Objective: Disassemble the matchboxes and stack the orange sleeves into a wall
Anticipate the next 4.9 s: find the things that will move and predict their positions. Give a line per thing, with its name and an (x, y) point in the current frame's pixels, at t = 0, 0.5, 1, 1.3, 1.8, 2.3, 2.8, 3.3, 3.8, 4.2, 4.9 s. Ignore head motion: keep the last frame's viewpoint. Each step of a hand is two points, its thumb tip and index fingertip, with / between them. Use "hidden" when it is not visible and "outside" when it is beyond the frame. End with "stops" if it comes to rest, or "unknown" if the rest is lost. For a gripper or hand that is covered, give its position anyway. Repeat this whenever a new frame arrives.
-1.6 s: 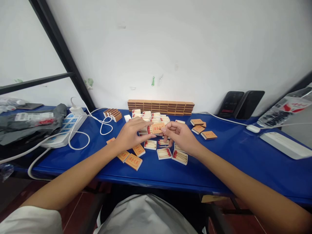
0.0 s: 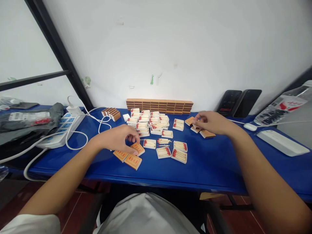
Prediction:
orange matchbox sleeve: (197, 124) (199, 125) (202, 124) (202, 124) (202, 124) (202, 124) (202, 124) (202, 124) (202, 124) (202, 124) (183, 101)
orange matchbox sleeve: (138, 149) (139, 144) (154, 131) (155, 129) (156, 131) (158, 128) (167, 120) (192, 105) (204, 117) (202, 119) (183, 100)
white tray of matches: hidden hidden hidden (147, 131) (148, 131) (149, 128) (141, 120) (119, 123) (120, 124) stops
left hand: (138, 154)/(139, 146) (138, 149)/(137, 143) (153, 139)/(153, 128) (152, 136)/(152, 126) (151, 136)/(156, 125) (152, 136)/(153, 123) (140, 125)/(138, 116) (120, 126)/(118, 121) (122, 127)/(119, 124) (121, 127)/(118, 124) (127, 107)/(124, 105)
right hand: (192, 123)/(196, 125) (188, 117)/(193, 120) (155, 135)/(160, 127) (157, 132)/(162, 129) (160, 125)/(160, 129) (159, 135)/(158, 124) (168, 126)/(168, 117) (191, 111)/(194, 103) (206, 120)/(205, 115) (203, 123)/(204, 120) (181, 106)/(184, 101)

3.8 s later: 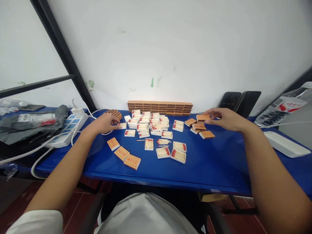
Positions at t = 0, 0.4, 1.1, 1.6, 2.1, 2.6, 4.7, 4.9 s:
orange matchbox sleeve: (199, 125) (199, 125) (181, 103) (129, 97) (129, 100) (129, 100) stops
orange matchbox sleeve: (203, 118) (201, 120) (182, 102) (131, 96) stops
pair of orange matchbox sleeves: (195, 130) (195, 130) (195, 130) (195, 130) (195, 130) (195, 130) (194, 131) (189, 120)
left hand: (123, 128)/(120, 126) (122, 127)/(120, 125) (128, 108)/(125, 107) (127, 104)/(126, 101) (129, 106)/(126, 106) (130, 106)/(126, 106) (123, 102)/(121, 102) (124, 102)/(122, 102)
right hand: (205, 121)/(203, 116) (203, 124)/(203, 121) (180, 107)/(183, 102) (133, 101)/(133, 95) (132, 102)/(133, 97) (132, 102)/(133, 97) (194, 136)/(192, 132) (189, 124)/(189, 121)

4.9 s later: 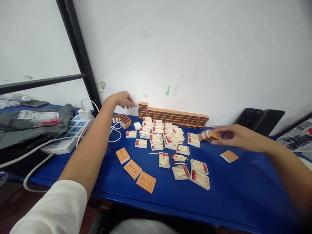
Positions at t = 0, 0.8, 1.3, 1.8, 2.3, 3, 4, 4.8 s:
orange matchbox sleeve: (205, 136) (205, 136) (205, 136) (205, 136) (210, 138) hidden (163, 107) (161, 105)
pair of orange matchbox sleeves: (210, 135) (155, 107) (151, 105) stops
orange matchbox sleeve: (229, 156) (229, 156) (229, 156) (229, 156) (229, 156) hidden (163, 109) (161, 108)
left hand: (137, 107)/(133, 107) (142, 112)/(136, 111) (144, 110)/(136, 111) (141, 109)/(136, 109) (140, 107)/(137, 105) (138, 112)/(136, 107) (142, 112)/(136, 111) (140, 109)/(134, 109)
right hand: (210, 140)/(209, 135) (153, 110)/(159, 102) (151, 109)/(154, 102) (184, 112)/(186, 112) (206, 142)/(204, 137) unknown

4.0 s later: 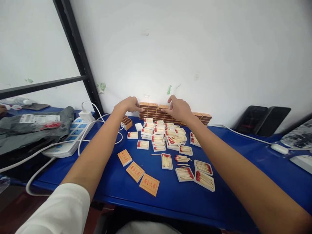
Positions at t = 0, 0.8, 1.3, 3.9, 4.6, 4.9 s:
orange matchbox: (149, 185) (149, 185) (144, 168) hidden hidden (223, 133)
left hand: (143, 112)/(137, 112) (141, 110)/(134, 110) (140, 110)/(134, 109) (139, 115)/(126, 112) (160, 115)/(156, 114) (152, 116)/(149, 117)
right hand: (163, 110)/(168, 103) (152, 131)/(162, 130) (141, 176)/(148, 169) (209, 131)/(211, 129) (198, 132)/(195, 131) (181, 125)/(176, 123)

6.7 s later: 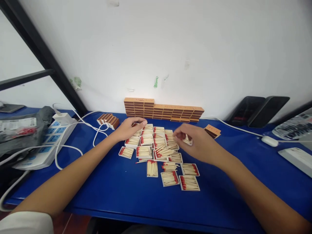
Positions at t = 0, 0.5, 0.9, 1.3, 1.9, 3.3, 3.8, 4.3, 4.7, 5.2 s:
small bunch of loose matches: (170, 166) (170, 166) (170, 166) (170, 170) (169, 169) (175, 153) (158, 120) (154, 122) stops
left hand: (148, 123)/(147, 123) (144, 126)/(145, 124) (137, 122)/(138, 121) (137, 121)/(138, 120) (138, 123)/(138, 121) (138, 126)/(138, 122) (137, 125)/(136, 119) (135, 123)/(135, 122) stops
right hand: (174, 139)/(173, 140) (173, 186)/(169, 179) (173, 171)/(168, 168) (171, 171)/(172, 171) (171, 168)/(173, 168) (178, 153)/(183, 159) (159, 121)/(162, 121) (156, 122)/(159, 122) (155, 122)/(159, 120) (154, 120)/(156, 121)

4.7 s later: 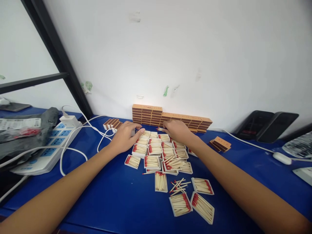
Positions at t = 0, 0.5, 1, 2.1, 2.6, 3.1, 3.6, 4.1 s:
small bunch of loose matches: (179, 185) (179, 185) (179, 185) (179, 187) (178, 188) (181, 188) (185, 184) (190, 184)
right hand: (162, 129)/(166, 128) (161, 127)/(162, 129) (182, 137)/(184, 139) (184, 192)/(180, 190) (181, 187)/(185, 191) (189, 189)/(194, 197) (192, 183)/(196, 191) (198, 186)/(201, 192)

